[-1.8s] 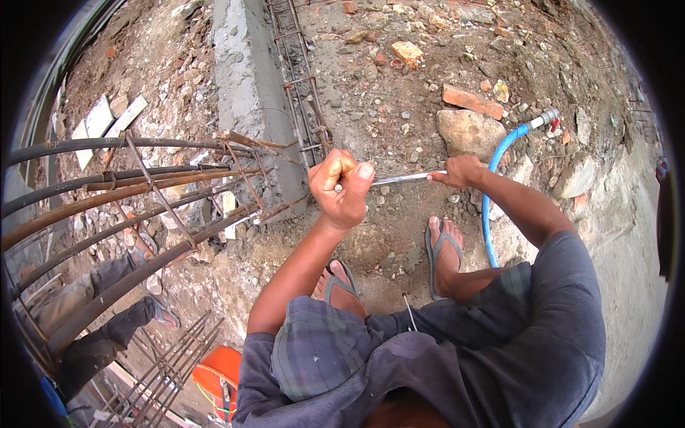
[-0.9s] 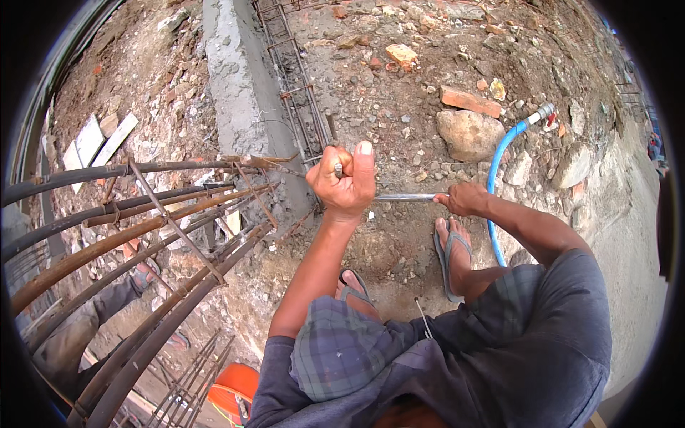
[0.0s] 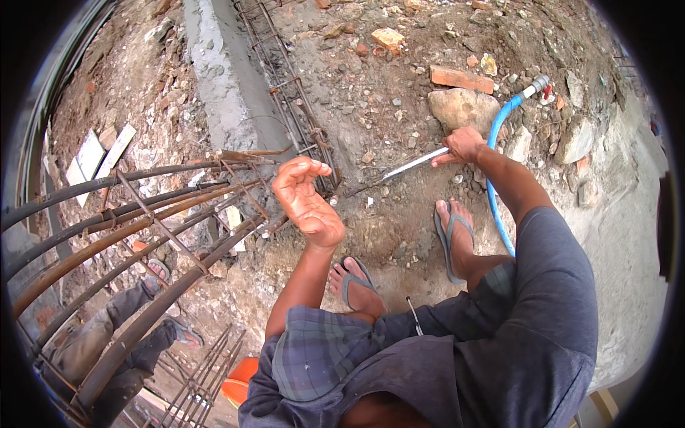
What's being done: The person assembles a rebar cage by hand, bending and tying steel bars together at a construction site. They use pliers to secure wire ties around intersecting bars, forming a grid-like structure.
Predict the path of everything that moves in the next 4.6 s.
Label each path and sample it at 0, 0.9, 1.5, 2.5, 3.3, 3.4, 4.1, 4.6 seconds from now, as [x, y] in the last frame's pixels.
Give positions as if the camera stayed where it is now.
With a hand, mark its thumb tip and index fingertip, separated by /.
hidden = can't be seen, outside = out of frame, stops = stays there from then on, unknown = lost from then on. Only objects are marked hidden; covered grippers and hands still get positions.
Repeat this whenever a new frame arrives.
metal rebar bending tool: [407, 168] [479, 236] hidden [466, 226] stops
left hand: [307, 236]/[301, 165] [340, 221]/[319, 205] [332, 247]/[287, 232] [209, 159]/[220, 136] [216, 133]/[229, 108] [218, 133]/[229, 108] [224, 235]/[245, 145] [227, 211]/[248, 211]
right hand: [434, 168]/[456, 152] [493, 278]/[503, 282] [324, 88]/[315, 97] [305, 95]/[289, 88] [315, 90]/[289, 96] [316, 80]/[285, 101] [254, 86]/[249, 152] [298, 83]/[293, 152]

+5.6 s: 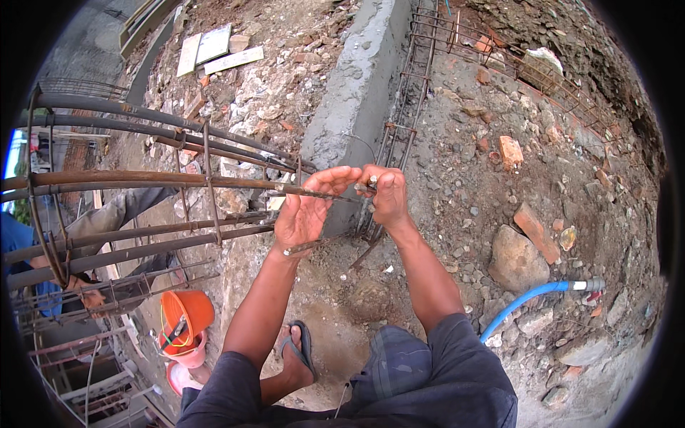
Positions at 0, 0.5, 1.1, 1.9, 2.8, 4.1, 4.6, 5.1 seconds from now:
left hand: [283, 192]/[350, 171] [272, 184]/[346, 157] [275, 161]/[321, 142] [302, 164]/[336, 132] [302, 244]/[343, 149] [384, 234]/[346, 162] [377, 208]/[343, 154] [377, 219]/[340, 156]
right hand: [385, 175]/[371, 190] [388, 155]/[342, 160] [362, 126]/[333, 152] [461, 155]/[465, 157] [392, 243]/[416, 180] [398, 200]/[395, 184] [482, 201]/[471, 171] [577, 362]/[582, 253]

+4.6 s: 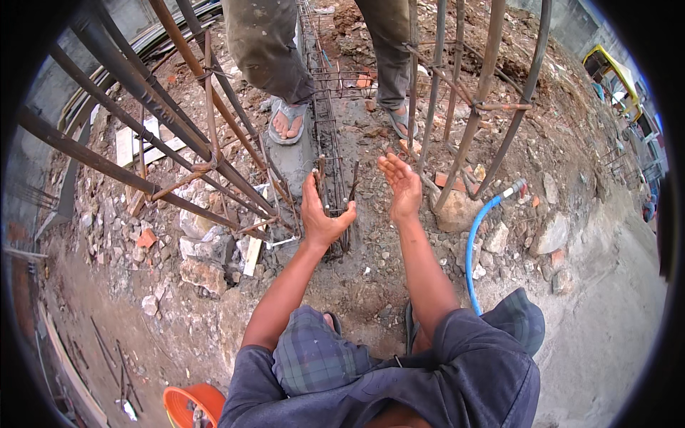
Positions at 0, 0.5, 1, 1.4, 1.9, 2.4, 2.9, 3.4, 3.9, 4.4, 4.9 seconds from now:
rebar column cage with stirrups: [469, 91] [469, 91] [469, 91] [338, 73] [349, 94] [332, 86] [343, 95] [340, 106] [349, 115] [347, 114] [323, 110]
left hand: [347, 202]/[314, 172] [351, 209]/[313, 173] [358, 212]/[318, 173] [357, 212]/[315, 173] [355, 213]/[324, 174] [358, 213]/[321, 173] [357, 208]/[323, 171] [360, 214]/[326, 175] [342, 235]/[325, 183] [283, 201]/[309, 166] [289, 164]/[305, 162]
right hand: [409, 166]/[393, 156] [523, 189]/[479, 149] [437, 137]/[401, 111] [379, 120]/[356, 119] [380, 151]/[353, 140] [366, 134]/[336, 125] [370, 158]/[342, 146] [369, 171]/[339, 156] [374, 187]/[346, 170] [369, 181]/[349, 161] [390, 182]/[378, 142]

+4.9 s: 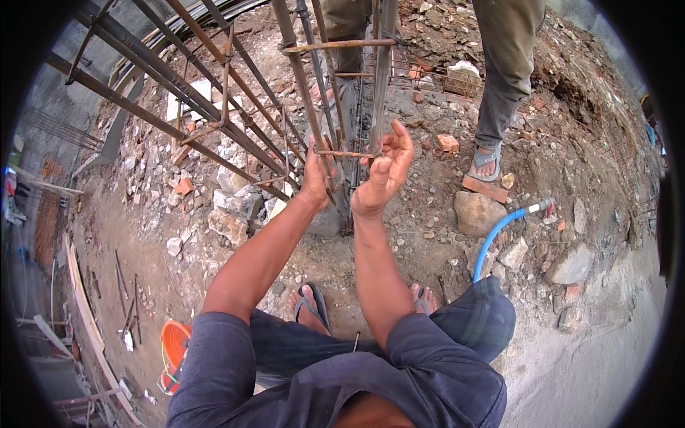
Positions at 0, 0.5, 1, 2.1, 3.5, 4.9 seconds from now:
rebar column cage with stirrups: [345, 91] [381, 97] [378, 100] [377, 92] [372, 104] [390, 117]
left hand: [319, 136]/[336, 137] [320, 135]/[346, 139] [327, 133]/[357, 132] [317, 138]/[332, 140] [316, 143]/[332, 140] [337, 147]/[335, 143]
right hand: [388, 158]/[392, 125] [398, 82]/[382, 107] [400, 78]/[382, 103] [392, 81]/[393, 104] [387, 99]/[377, 121] [397, 121]/[394, 138]

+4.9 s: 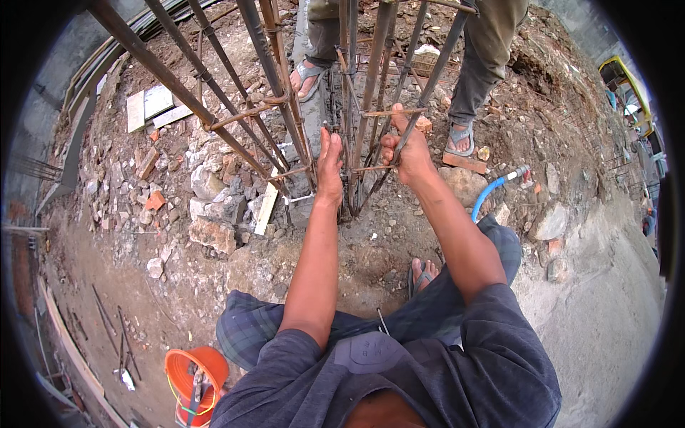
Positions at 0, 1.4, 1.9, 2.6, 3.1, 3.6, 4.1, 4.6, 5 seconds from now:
rebar column cage with stirrups: [385, 102] [379, 111] [396, 110] [382, 110] [376, 112] [373, 98] [380, 100] [386, 109] [370, 111]
left hand: [334, 136]/[321, 132] [333, 128]/[319, 126] [330, 131]/[340, 143] [323, 135]/[340, 142] [309, 139]/[343, 144] [306, 132]/[347, 131] [307, 129]/[341, 124] [315, 131]/[337, 125] [316, 131]/[332, 127]
right hand: [398, 105]/[389, 122] [387, 122]/[378, 143] [395, 122]/[384, 145] [387, 124]/[375, 146] [396, 124]/[370, 144] [399, 120]/[380, 140] [403, 118]/[377, 129] [395, 124]/[380, 129] [391, 118]/[372, 127]

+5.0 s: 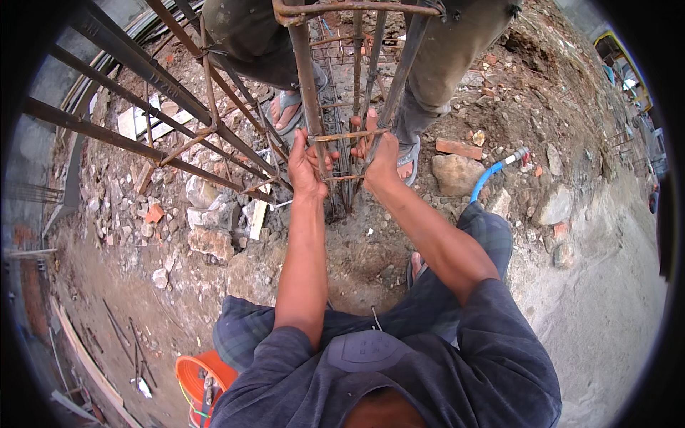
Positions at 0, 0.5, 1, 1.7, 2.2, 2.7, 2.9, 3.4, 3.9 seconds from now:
rebar column cage with stirrups: [349, 107] [307, 101] [324, 105] [349, 102] [344, 98] [341, 105] [350, 102] [347, 105] [330, 102]
left hand: [295, 133]/[313, 127] [297, 136]/[308, 128] [288, 138]/[312, 132] [308, 163]/[330, 165] [316, 180]/[322, 173] [323, 180]/[319, 181] [325, 180]/[319, 181] [346, 183]/[323, 181] [362, 182]/[321, 182]
right hand: [370, 113]/[352, 124] [367, 107]/[344, 125] [370, 110]/[353, 128] [366, 111]/[356, 126] [369, 106]/[354, 124] [362, 116]/[350, 130] [362, 119]/[351, 129] [361, 123]/[352, 126] [355, 117]/[348, 125]

